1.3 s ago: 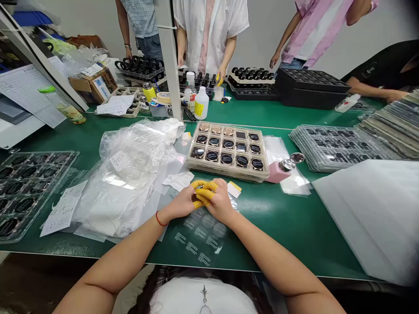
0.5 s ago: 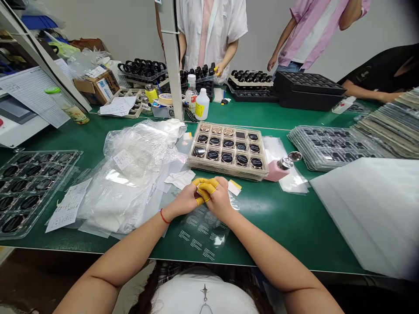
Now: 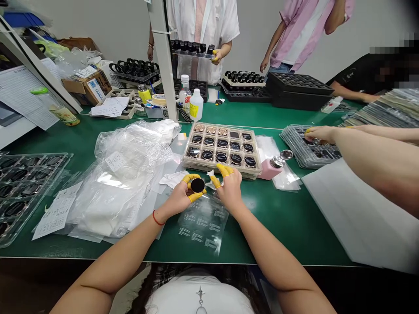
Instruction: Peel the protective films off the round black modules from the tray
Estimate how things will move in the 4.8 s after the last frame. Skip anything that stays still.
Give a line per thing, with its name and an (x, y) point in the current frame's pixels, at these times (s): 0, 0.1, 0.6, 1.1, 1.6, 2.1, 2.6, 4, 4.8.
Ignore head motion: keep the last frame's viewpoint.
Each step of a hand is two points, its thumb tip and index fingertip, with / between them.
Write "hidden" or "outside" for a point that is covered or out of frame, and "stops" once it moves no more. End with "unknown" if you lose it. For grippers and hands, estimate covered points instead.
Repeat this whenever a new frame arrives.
round black module: (197, 185) (196, 183) (200, 188) (204, 192) (202, 192) (202, 192) (201, 190) (200, 193) (197, 190)
small white wipe: (211, 177) (209, 181) (209, 181) (209, 181) (209, 181) (209, 181) (225, 187) (203, 190) (203, 198)
clear sheet of printed films: (203, 223) (209, 220) (192, 232) stops
left hand: (204, 193)/(200, 180) (202, 191)/(199, 178) (205, 196)/(204, 180) (208, 202)/(208, 185) (207, 201)/(208, 185) (207, 201)/(207, 185) (208, 199)/(205, 183) stops
right hand: (214, 177)/(215, 168) (217, 178)/(214, 173) (216, 180)/(214, 180) (209, 188)/(208, 190) (208, 188)/(207, 191) (208, 189)/(207, 190) (227, 189)/(229, 185) (213, 189)/(209, 187) (213, 200)/(205, 198)

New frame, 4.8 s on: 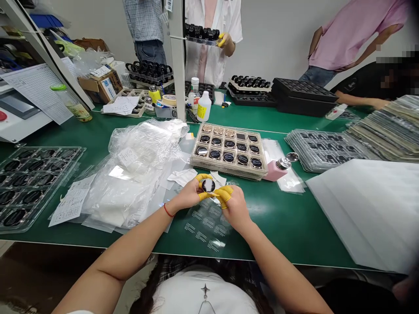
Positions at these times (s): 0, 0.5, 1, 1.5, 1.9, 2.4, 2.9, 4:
round black module: (208, 185) (212, 187) (243, 129) (242, 130) (242, 132) stops
round black module: (230, 133) (230, 133) (230, 133) (229, 132) (227, 131) (207, 189) (201, 182) (208, 183)
small white wipe: (213, 194) (215, 187) (217, 181) (217, 181) (217, 181) (217, 182) (216, 183) (215, 176)
left hand: (215, 196)/(213, 180) (217, 198)/(217, 179) (210, 185)/(210, 174) (211, 190)/(212, 178) (208, 184)/(209, 176) (214, 200)/(213, 172) (207, 191)/(209, 175) (214, 191)/(211, 178)
right hand: (222, 197)/(213, 194) (221, 185)/(218, 177) (244, 127)/(246, 125) (227, 134)/(231, 134) (224, 130)/(226, 127) (210, 186)/(209, 180) (224, 187)/(222, 184) (216, 176)/(213, 173)

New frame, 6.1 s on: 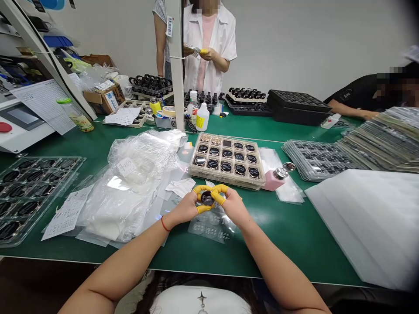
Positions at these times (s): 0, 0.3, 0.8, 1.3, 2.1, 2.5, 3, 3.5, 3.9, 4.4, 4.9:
round black module: (207, 198) (207, 197) (208, 197) (208, 198) (205, 197) (206, 197) (205, 196) (204, 196) (204, 195) (208, 197) (227, 141)
small white wipe: hidden hidden (211, 184) (211, 184) (211, 187) (210, 189) (205, 202) (206, 205) (225, 191) (219, 190) (212, 189)
left hand: (213, 207)/(213, 191) (213, 207)/(213, 191) (213, 208)/(213, 192) (214, 208)/(213, 191) (211, 207)/(212, 191) (212, 207)/(212, 190) (212, 208)/(210, 192) (210, 208)/(210, 191) (210, 205)/(209, 190) (212, 207)/(213, 188) (207, 200)/(210, 186)
right hand: (211, 193)/(211, 195) (212, 193)/(211, 195) (213, 194)/(212, 196) (213, 193)/(212, 195) (209, 202)/(206, 200) (215, 192)/(212, 189) (215, 205)/(205, 202) (214, 207)/(206, 205) (229, 192)/(226, 189) (212, 194)/(209, 185) (230, 134)/(229, 135)

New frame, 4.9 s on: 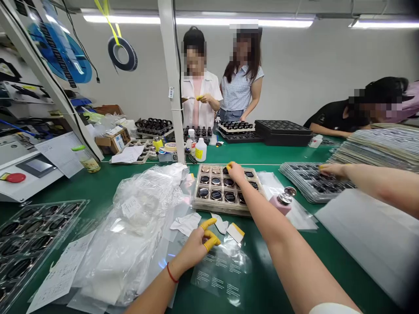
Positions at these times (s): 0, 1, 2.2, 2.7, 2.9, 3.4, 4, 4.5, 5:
round black module: (216, 169) (214, 232) (212, 235) (212, 233) (212, 230) (211, 229) (215, 231) (216, 235) (216, 236)
small white wipe: (220, 224) hidden (213, 234) (213, 226) (216, 233) (217, 220) stops
left hand: (217, 238)/(217, 220) (223, 244)/(219, 219) (219, 246)/(218, 227) (221, 244)/(220, 231) (219, 241)/(217, 224) (219, 238)/(213, 221) (223, 242)/(218, 224) (224, 248)/(222, 227) (225, 247)/(222, 227)
right hand: (229, 164)/(227, 164) (220, 230)/(217, 227) (215, 238)/(212, 240) (215, 234)/(209, 233) (216, 236)/(210, 235) (226, 218)/(223, 213) (224, 227)/(226, 231) (221, 231)/(222, 235) (221, 231)/(222, 236)

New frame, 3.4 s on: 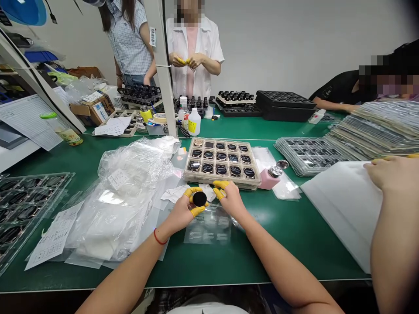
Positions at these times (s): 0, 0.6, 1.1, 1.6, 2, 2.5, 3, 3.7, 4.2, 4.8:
round black module: (200, 199) (203, 201) (204, 205) (204, 205) (204, 205) (201, 201) (201, 203) (198, 199) (202, 201) (207, 143)
small white wipe: (209, 192) (209, 192) (209, 192) (209, 192) (209, 192) (221, 196) (206, 201) (204, 203) (203, 199) (202, 195)
left hand: (206, 207)/(202, 192) (209, 210)/(206, 194) (211, 215)/(210, 197) (211, 215)/(210, 197) (212, 215)/(210, 197) (209, 211)/(205, 194) (208, 212)/(206, 195) (205, 209)/(203, 192) (206, 213)/(205, 188) (198, 204)/(200, 190)
right hand: (215, 190)/(212, 185) (211, 197)/(213, 200) (208, 201)/(209, 204) (209, 200)/(209, 205) (208, 201)/(209, 206) (226, 199)/(228, 197) (209, 202)/(204, 200) (214, 204)/(206, 201) (204, 196)/(202, 183) (205, 139)/(205, 139)

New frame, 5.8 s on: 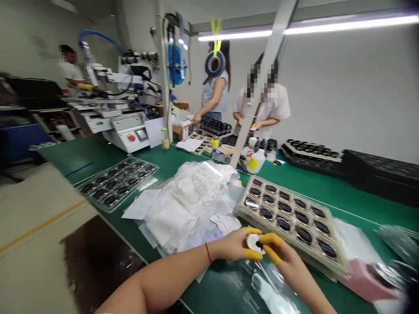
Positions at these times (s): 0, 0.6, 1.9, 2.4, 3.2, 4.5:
round black module: (255, 243) (256, 245) (260, 242) (262, 246) (263, 251) (261, 247)
small white wipe: (267, 243) (275, 250) (268, 230) (271, 235) (271, 235) (284, 253)
left hand: (267, 262)/(267, 237) (266, 267)/(268, 241) (267, 256)/(264, 237) (265, 257)/(269, 239) (271, 267)/(270, 245) (269, 263)/(266, 242)
right hand: (261, 245)/(258, 240) (280, 260)/(275, 256) (273, 239)/(269, 231) (270, 251)/(269, 252) (272, 250)/(270, 252) (286, 254)/(286, 249)

